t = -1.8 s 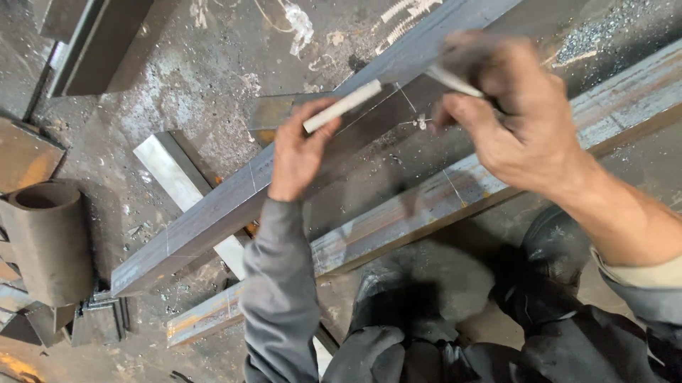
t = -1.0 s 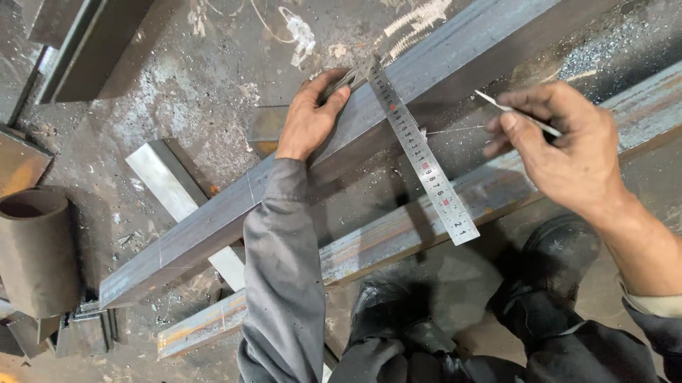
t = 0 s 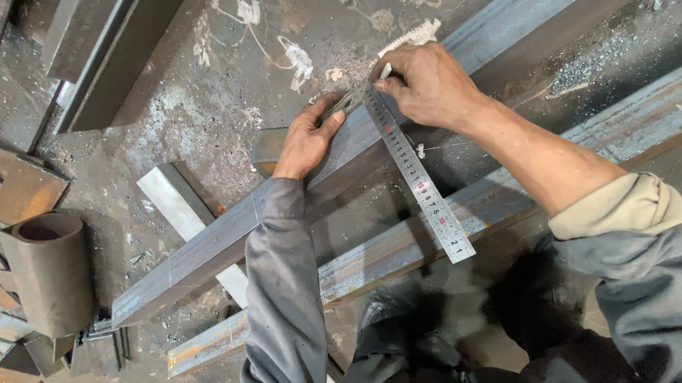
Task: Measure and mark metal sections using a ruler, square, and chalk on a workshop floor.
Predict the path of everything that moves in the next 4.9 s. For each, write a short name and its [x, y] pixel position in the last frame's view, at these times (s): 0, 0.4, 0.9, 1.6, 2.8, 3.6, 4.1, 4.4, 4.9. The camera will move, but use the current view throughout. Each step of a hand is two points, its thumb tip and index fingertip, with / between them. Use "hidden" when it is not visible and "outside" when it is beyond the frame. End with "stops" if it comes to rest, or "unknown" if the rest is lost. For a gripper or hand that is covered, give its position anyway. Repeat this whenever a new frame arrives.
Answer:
steel try square with ruler blade: [411, 165] [413, 167] [407, 135] [426, 239] [428, 231] [426, 229] stops
white chalk stick: [385, 73] [416, 117] [589, 196] [489, 262] [479, 244] [483, 241] [475, 247] stops
left hand: [344, 113]/[341, 94] [343, 115]/[341, 95] [329, 138]/[324, 119] [470, 297]/[457, 277] [465, 248]/[454, 247] [459, 247]/[453, 244] [454, 248]/[443, 247] [458, 248]/[448, 247] [460, 248]/[447, 250]
right hand: [380, 82]/[378, 78] [413, 129]/[412, 128] [584, 202]/[566, 191] [478, 281]/[478, 278] [462, 259]/[471, 266] [467, 258]/[468, 257] [456, 261]/[459, 267] stops

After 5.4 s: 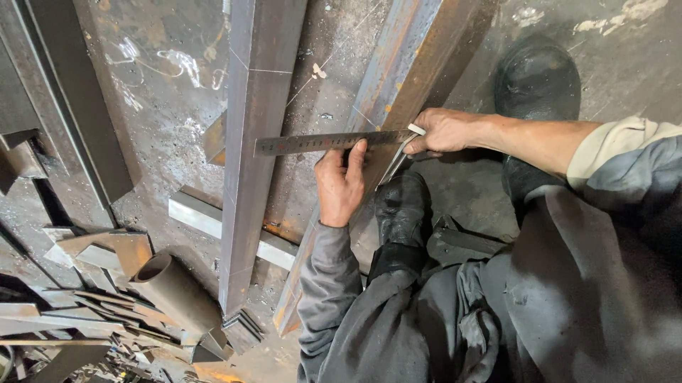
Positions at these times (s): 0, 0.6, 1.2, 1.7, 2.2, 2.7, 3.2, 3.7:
white chalk stick: [417, 130] [421, 130] [441, 129] [412, 136] [359, 143] [455, 123] [412, 146] [371, 141]
right hand: [406, 152]/[419, 154] [413, 152]/[415, 139] [428, 139]/[429, 128] [419, 148]/[419, 139] [382, 158]/[371, 147] [464, 137]/[459, 117] [428, 148]/[427, 141] [397, 151]/[384, 142]

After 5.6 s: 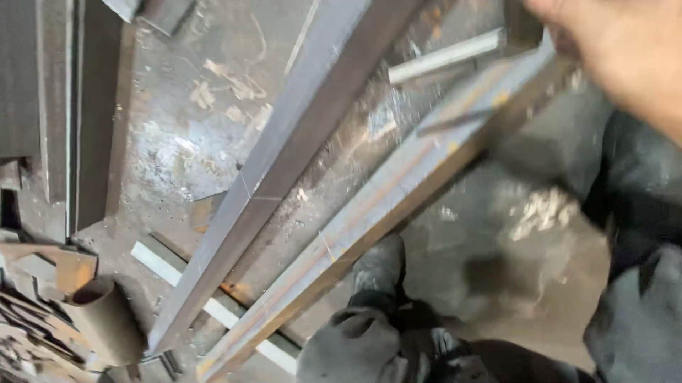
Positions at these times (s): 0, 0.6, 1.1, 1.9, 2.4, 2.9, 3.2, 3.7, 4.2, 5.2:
steel try square with ruler blade: [517, 23] [401, 15] [323, 17] [318, 49] [321, 49] [314, 49] [313, 47] [316, 47] [316, 50] [355, 48]
white chalk stick: hidden [450, 13] [400, 54] [391, 75] [375, 70] [361, 71] [349, 68] [348, 70] [351, 71] [378, 99]
left hand: [324, 258]/[321, 268] [355, 292]/[355, 298] [341, 194]/[337, 190] [324, 134]/[330, 130] [327, 135]/[330, 128] [326, 135]/[328, 129] [326, 134]/[328, 128] [327, 134]/[329, 127] [328, 135]/[329, 130] [345, 147]/[345, 141]
right hand: outside/[605, 17] [421, 42]/[433, 48] [381, 65]/[393, 76] [392, 81]/[392, 77] [384, 80]/[376, 69] [376, 82]/[377, 71] [363, 84]/[362, 69] [361, 87]/[352, 64] [365, 87]/[356, 67] [392, 99]/[390, 93]

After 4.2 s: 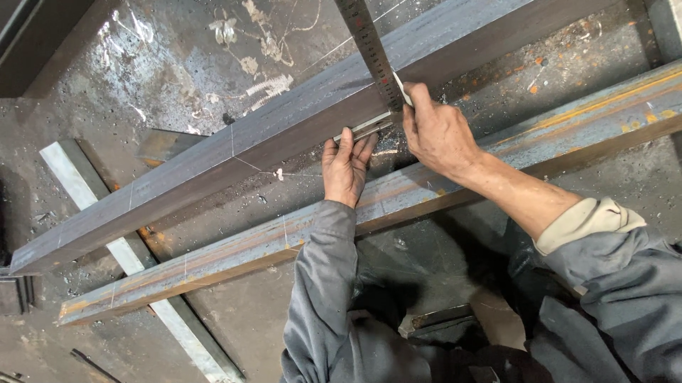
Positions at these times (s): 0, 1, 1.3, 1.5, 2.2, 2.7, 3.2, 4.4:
steel try square with ruler blade: [372, 53] [413, 73] [432, 222] [438, 226] stops
white chalk stick: [403, 90] [415, 126] [418, 213] [424, 224] [484, 157] [446, 152] [440, 151] [438, 151]
left hand: [343, 132]/[345, 128] [353, 150]/[355, 145] [390, 168]/[385, 155] [412, 162]/[399, 149] [407, 164]/[404, 144] stops
right hand: [407, 110]/[409, 90] [427, 132]/[427, 127] [436, 215]/[429, 205] [444, 229]/[434, 218] [481, 179]/[476, 162] [441, 160]/[436, 149] [436, 161]/[433, 149] [433, 160]/[431, 149]

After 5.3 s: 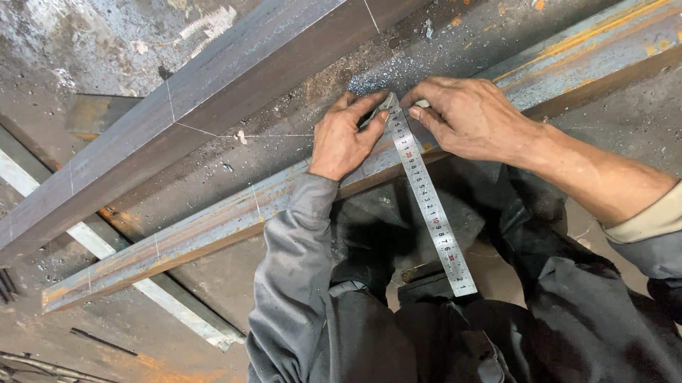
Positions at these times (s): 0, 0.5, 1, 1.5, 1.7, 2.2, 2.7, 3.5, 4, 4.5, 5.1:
steel try square with ruler blade: [424, 189] [425, 189] [327, 43] [395, 114] [405, 138] [397, 140] [389, 128] [393, 130] [394, 129] [403, 128] [404, 124]
white chalk stick: [420, 104] [455, 175] [474, 128] [456, 154] [447, 171] [437, 161] [470, 179] [440, 183] [436, 180] [436, 181] [433, 164]
left hand: [386, 117]/[384, 90] [386, 116]/[384, 90] [361, 110]/[359, 124] [419, 212]/[408, 215] [420, 214]/[409, 206] [371, 194]/[376, 184] [368, 196]/[371, 184] stops
right hand: [413, 115]/[411, 104] [453, 182]/[450, 171] [451, 145]/[439, 100] [424, 182]/[434, 150] [429, 186]/[433, 174] [424, 171]/[429, 165] [459, 187]/[459, 177] [456, 209]/[447, 188] [452, 205]/[441, 188] [451, 204]/[439, 187] [451, 198]/[445, 178]

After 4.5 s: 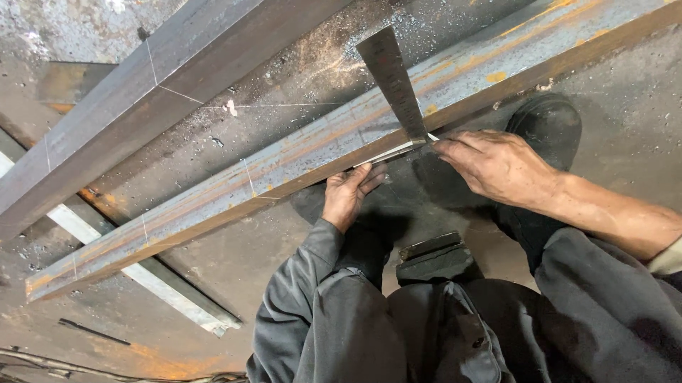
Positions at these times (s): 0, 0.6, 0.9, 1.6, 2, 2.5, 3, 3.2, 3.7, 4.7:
steel try square with ruler blade: [399, 90] [400, 86] [400, 82] [521, 75] outside outside outside outside [370, 1] outside
white chalk stick: [435, 138] [433, 113] [500, 109] [522, 96] outside outside outside outside outside outside
left hand: [363, 165]/[366, 156] [362, 165]/[365, 155] [366, 169]/[370, 158] [375, 169]/[371, 152] outside outside outside outside outside outside
right hand: [451, 162]/[439, 144] [452, 150]/[447, 127] [498, 125]/[505, 112] [528, 91]/[519, 71] outside outside outside outside outside outside

